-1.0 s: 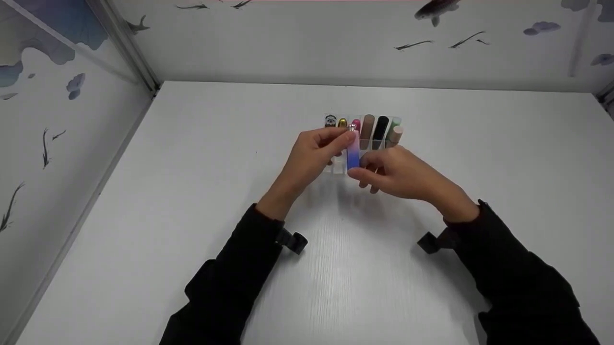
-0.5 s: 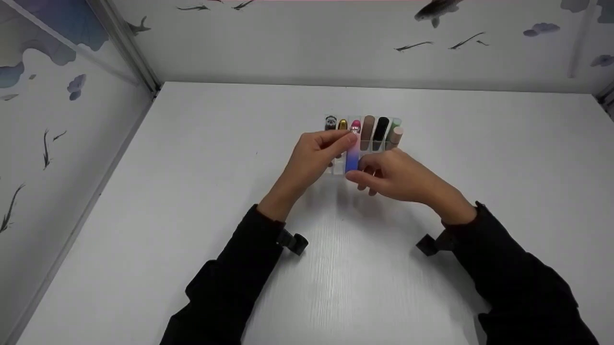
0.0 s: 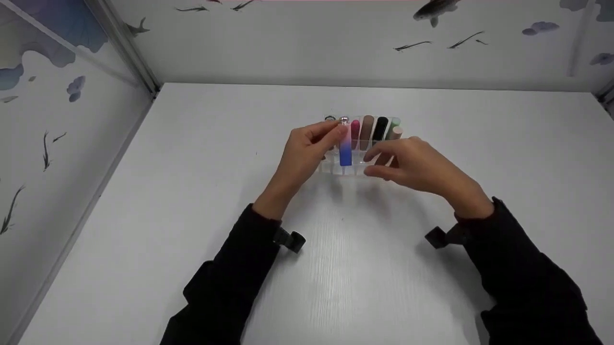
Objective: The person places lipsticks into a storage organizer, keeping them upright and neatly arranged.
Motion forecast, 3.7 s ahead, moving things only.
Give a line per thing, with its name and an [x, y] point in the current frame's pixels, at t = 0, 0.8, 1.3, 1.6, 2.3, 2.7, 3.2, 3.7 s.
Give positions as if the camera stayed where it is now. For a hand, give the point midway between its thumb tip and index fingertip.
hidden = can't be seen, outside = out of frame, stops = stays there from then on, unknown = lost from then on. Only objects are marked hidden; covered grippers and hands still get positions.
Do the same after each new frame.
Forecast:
pink and blue gradient lipstick: [345, 143] [331, 132] [330, 133] [330, 135] [329, 139] [329, 144] stops
left hand: [349, 129] [339, 121] [337, 126] [337, 127] [337, 133] [336, 138] stops
right hand: [369, 172] [401, 163] [400, 167] stops

